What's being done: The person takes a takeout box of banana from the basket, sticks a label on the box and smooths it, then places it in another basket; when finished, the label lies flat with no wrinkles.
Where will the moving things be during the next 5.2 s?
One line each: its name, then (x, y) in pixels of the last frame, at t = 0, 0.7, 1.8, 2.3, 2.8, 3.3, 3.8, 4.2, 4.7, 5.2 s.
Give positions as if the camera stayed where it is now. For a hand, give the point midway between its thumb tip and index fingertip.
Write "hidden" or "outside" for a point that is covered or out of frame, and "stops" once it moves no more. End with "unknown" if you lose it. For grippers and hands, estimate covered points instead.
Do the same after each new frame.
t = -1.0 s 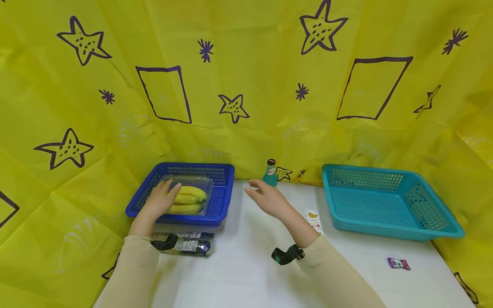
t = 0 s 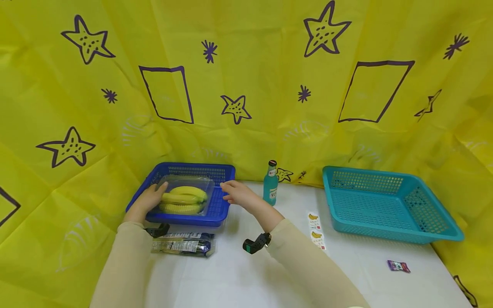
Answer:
clear plastic box of bananas: (183, 196) (183, 196) (184, 196) (184, 196) (184, 193) (186, 187) (190, 183) (194, 181) (201, 183) (223, 189)
left hand: (163, 184) (160, 183) (162, 185) (163, 184) (161, 181) (163, 174) (165, 167) (167, 164) (174, 167) (191, 173)

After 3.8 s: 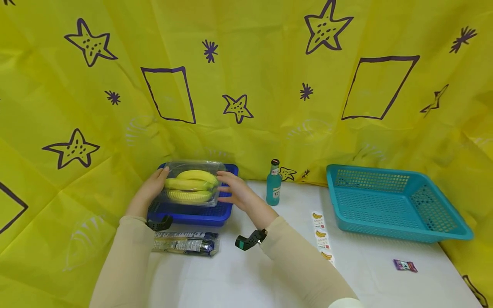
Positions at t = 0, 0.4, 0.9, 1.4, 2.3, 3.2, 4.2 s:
clear plastic box of bananas: (192, 183) (196, 181) (203, 183) (223, 188) (262, 204) (276, 215) (275, 221)
left hand: (168, 167) (170, 165) (176, 167) (193, 173) (233, 190) (249, 203) (250, 209)
right hand: (220, 174) (226, 174) (237, 177) (259, 185) (303, 200) (314, 210) (309, 216)

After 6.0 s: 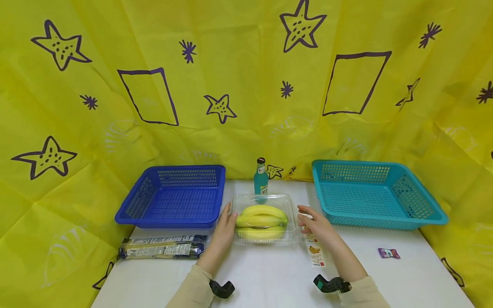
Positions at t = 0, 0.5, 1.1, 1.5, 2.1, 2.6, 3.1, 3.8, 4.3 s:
left hand: (235, 208) (236, 209) (251, 209) (289, 236) (312, 276) (316, 271) (315, 272) (314, 266) (314, 266)
right hand: (302, 212) (312, 222) (314, 228) (314, 228) (314, 229) (313, 230) (313, 233) stops

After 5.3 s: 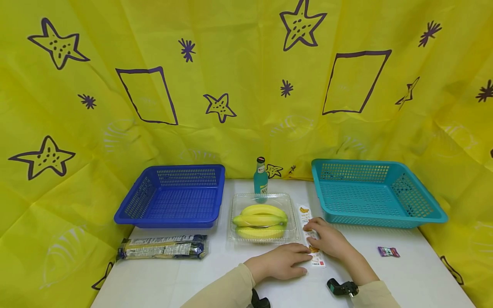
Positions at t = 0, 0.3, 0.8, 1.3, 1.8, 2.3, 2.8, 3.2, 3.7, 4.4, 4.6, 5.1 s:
white banana label sticker: (310, 234) (310, 234) (310, 234) (308, 232) (309, 232) (310, 228) (312, 223) (312, 223) (314, 227) (315, 232) (315, 231) (313, 227)
right hand: (310, 235) (309, 236) (312, 235) (315, 239) (317, 231) (318, 226) (322, 222) (322, 222) (319, 222) (318, 227) stops

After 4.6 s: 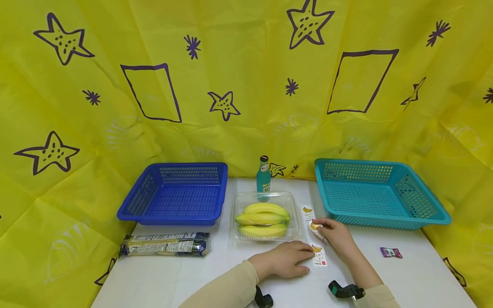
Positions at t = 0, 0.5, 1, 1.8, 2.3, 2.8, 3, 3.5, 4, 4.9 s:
white banana label sticker: (317, 230) (315, 226) (315, 225) (313, 224) (312, 222) (305, 211) (302, 207) (293, 203) (281, 200) (268, 202)
left hand: (317, 263) (317, 265) (310, 253) (249, 199) (241, 200) (240, 201) stops
right hand: (319, 226) (317, 224) (317, 224) (316, 224) (314, 222) (306, 211) (303, 208) (295, 203) (283, 200) (269, 203)

